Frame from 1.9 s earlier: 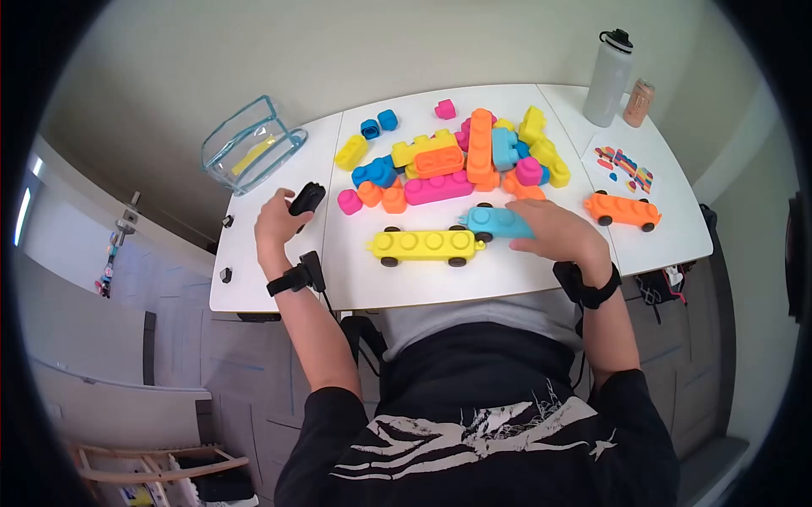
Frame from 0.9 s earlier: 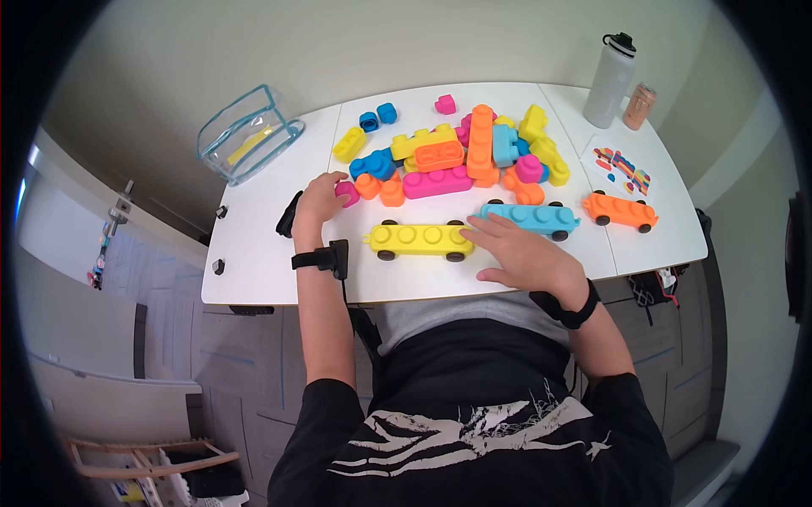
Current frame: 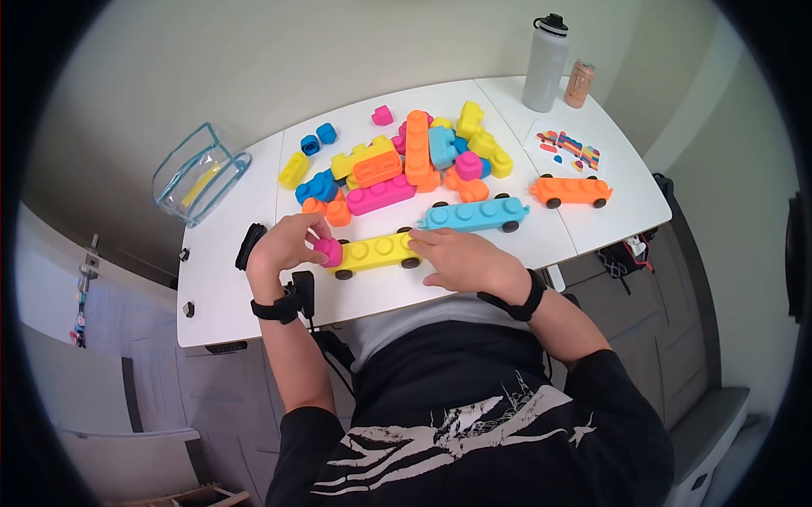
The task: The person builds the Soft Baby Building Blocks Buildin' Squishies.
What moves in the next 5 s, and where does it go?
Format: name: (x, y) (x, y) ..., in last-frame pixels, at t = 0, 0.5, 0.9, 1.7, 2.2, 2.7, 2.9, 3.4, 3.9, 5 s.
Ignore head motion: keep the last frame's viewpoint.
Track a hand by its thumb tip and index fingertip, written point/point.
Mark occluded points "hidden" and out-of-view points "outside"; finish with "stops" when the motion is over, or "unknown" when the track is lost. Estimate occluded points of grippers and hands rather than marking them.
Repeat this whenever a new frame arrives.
yellow wheeled base: (374, 252) (374, 251) (374, 251) (397, 255) stops
small pink block: (329, 252) (332, 252) (333, 253) (347, 248) stops
pink three-stud block: (381, 194) (381, 194) (381, 194) (381, 195) (365, 205) (398, 236) stops
left hand: (323, 259)/(322, 237) (327, 260)/(327, 237) (330, 261)/(329, 238) (352, 204)/(353, 186) (332, 199)/(332, 186) (359, 241)/(364, 224) (362, 240)/(365, 222) (358, 244)/(362, 223) (353, 244)/(359, 228) (347, 185)/(349, 170)
right hand: (430, 281)/(415, 242) (427, 278)/(416, 244) (427, 276)/(418, 241) (446, 273)/(440, 242) (450, 271)/(437, 234) (449, 263)/(432, 218) (450, 265)/(432, 218) (450, 271)/(430, 228) (449, 263)/(432, 227) (454, 267)/(437, 223)

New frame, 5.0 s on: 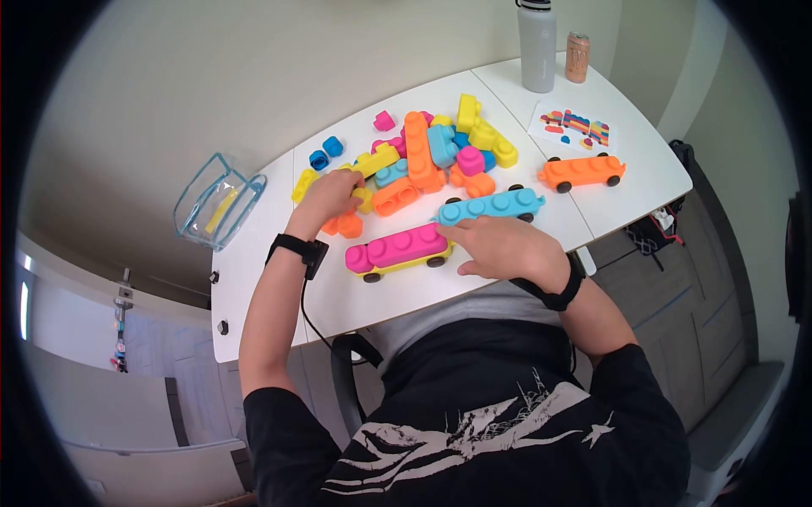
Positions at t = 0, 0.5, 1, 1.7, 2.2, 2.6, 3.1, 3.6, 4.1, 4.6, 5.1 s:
small yellow block: (363, 198) (356, 226) (371, 243) (373, 247) stops
light blue two-stud block: (392, 171) (392, 171) (392, 171) (392, 171) (392, 171) (392, 171) (392, 171) (379, 170) (390, 200) (406, 228) (409, 234)
yellow three-stud block: (374, 160) (374, 160) (374, 160) (374, 160) (374, 160) (377, 157) (381, 150) (354, 171) stops
left hand: (357, 198)/(357, 183) (351, 221)/(343, 206) (369, 243)/(357, 225) (377, 245)/(368, 230) (365, 210)/(360, 200) (372, 175)/(380, 164) (374, 175)/(385, 161) (357, 173)/(367, 160) (363, 204)/(376, 184) (384, 233)/(395, 213) (384, 240)/(395, 220)
right hand: (464, 268)/(443, 227) (457, 267)/(436, 224) (459, 270)/(438, 227) (456, 269)/(438, 227) (458, 269)/(437, 226) (464, 269)/(448, 226) (467, 269)/(447, 225) (465, 270)/(448, 227) (473, 257)/(453, 212) (471, 254)/(451, 208) (446, 245)/(424, 201)

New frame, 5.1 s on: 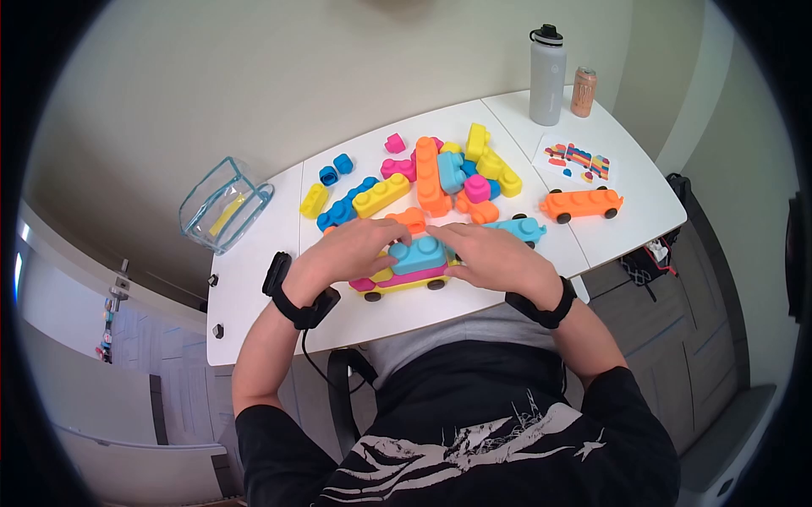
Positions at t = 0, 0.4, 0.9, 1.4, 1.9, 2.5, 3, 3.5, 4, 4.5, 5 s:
small orange block: (356, 245) (356, 245) (356, 245) (356, 245) (356, 245) (357, 235) (424, 237) (429, 244) (424, 244) stops
left hand: (392, 259)/(404, 241) (391, 261)/(402, 241) (391, 261)/(401, 241) (389, 231)/(395, 220) (351, 229)/(359, 218) (346, 230)/(353, 219) (412, 231)/(417, 213) (422, 242)/(429, 228) (360, 223)/(357, 216) (341, 244)/(321, 237) (328, 242)/(313, 230)
right hand: (451, 268)/(433, 225) (449, 264)/(427, 230) (450, 268)/(430, 240) (456, 269)/(434, 244) (477, 279)/(460, 240) (473, 283)/(454, 243) (473, 277)/(455, 238) (472, 277)/(456, 239) (459, 257)/(445, 212) (434, 262)/(427, 226) (434, 262)/(427, 227)

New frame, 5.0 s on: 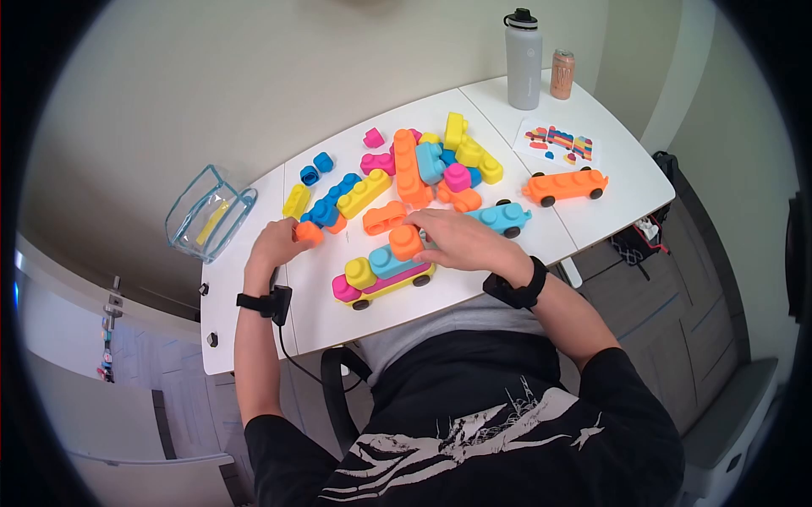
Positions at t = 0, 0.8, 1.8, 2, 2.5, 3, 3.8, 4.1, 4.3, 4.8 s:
light blue wheeled base: (487, 221) (487, 221) (487, 221) (479, 223) (468, 227) (442, 249) (425, 255) (411, 259) (405, 259) (406, 266)
yellow wheeled base: (391, 286) (391, 286) (383, 288) (368, 291) (344, 294) (350, 293) (330, 292) (319, 292) (296, 297) (296, 297)
small orange block: (405, 242) (407, 241) (398, 243) (380, 250) (362, 255) (371, 248) (344, 253) (329, 257) (312, 259) (312, 259)
small orange block: (308, 233) (374, 255) (369, 253) (351, 258) (337, 260) (346, 255) (319, 257) (304, 260) (291, 265) (291, 265)
left hand: (311, 242)/(296, 231) (374, 272)/(361, 241) (369, 269)/(359, 239) (352, 276)/(347, 245) (353, 267)/(349, 242) (361, 263)/(357, 234) (328, 266)/(327, 232) (313, 273)/(308, 232) (303, 268)/(299, 226) (308, 252)/(299, 219)
right hand: (417, 255)/(408, 220) (423, 257)/(411, 223) (416, 260)/(401, 221) (436, 244)/(423, 207) (478, 234)/(461, 214) (453, 245)/(440, 233) (449, 248)/(432, 231) (453, 251)/(436, 235) (447, 244)/(436, 226) (399, 180)/(408, 165)

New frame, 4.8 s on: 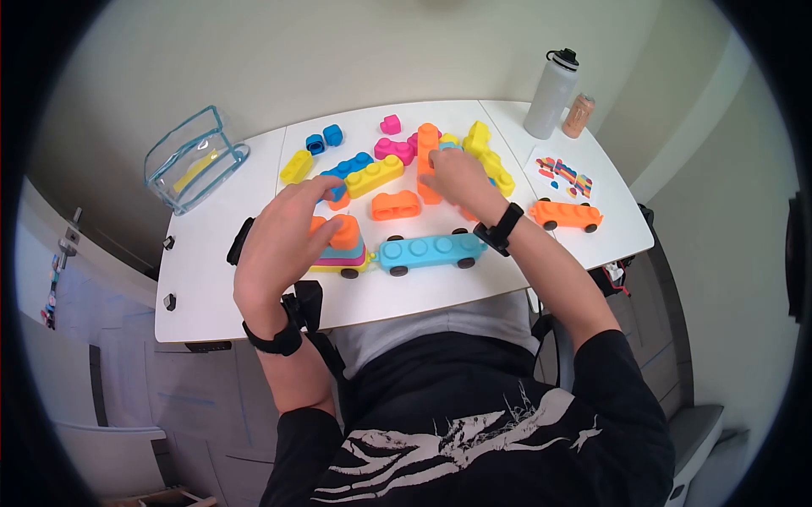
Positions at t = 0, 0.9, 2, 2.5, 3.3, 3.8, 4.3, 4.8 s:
orange four-stud block: (428, 161) (431, 221) (435, 242) (426, 243) (418, 245) stops
left hand: (336, 219)/(334, 180) (366, 226)/(371, 197) (390, 251)/(389, 242) (385, 249)/(383, 240) (374, 203)/(364, 201) (293, 180)/(290, 170) (322, 182)/(320, 170) (320, 186)/(316, 171)
right hand: (424, 172)/(435, 159) (486, 231)/(475, 213) (480, 240)/(469, 225) (471, 243)/(460, 226) (495, 194)/(493, 175) (493, 195)/(492, 171) (495, 219)/(491, 199) (478, 260)/(469, 233)

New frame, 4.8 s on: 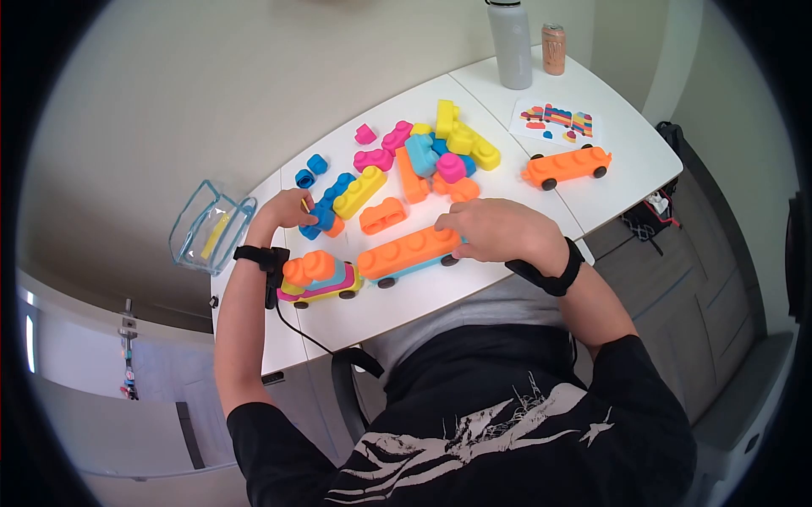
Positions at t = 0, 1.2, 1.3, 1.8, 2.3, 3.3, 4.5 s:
small dark blue block: (310, 228) hidden hidden hidden (352, 255) (360, 259) (337, 269)
left hand: (313, 220)/(306, 207) (333, 204)/(317, 202) (339, 199)/(324, 200) (386, 192)/(369, 183) (339, 252)/(342, 235) (343, 259)/(347, 244) (274, 254)/(265, 239)
right hand: (459, 254)/(445, 227) (457, 258)/(445, 228) (455, 259)/(445, 229) (455, 261)/(445, 233) (454, 259)/(447, 232) (450, 259)/(451, 240) (483, 161)/(484, 142)

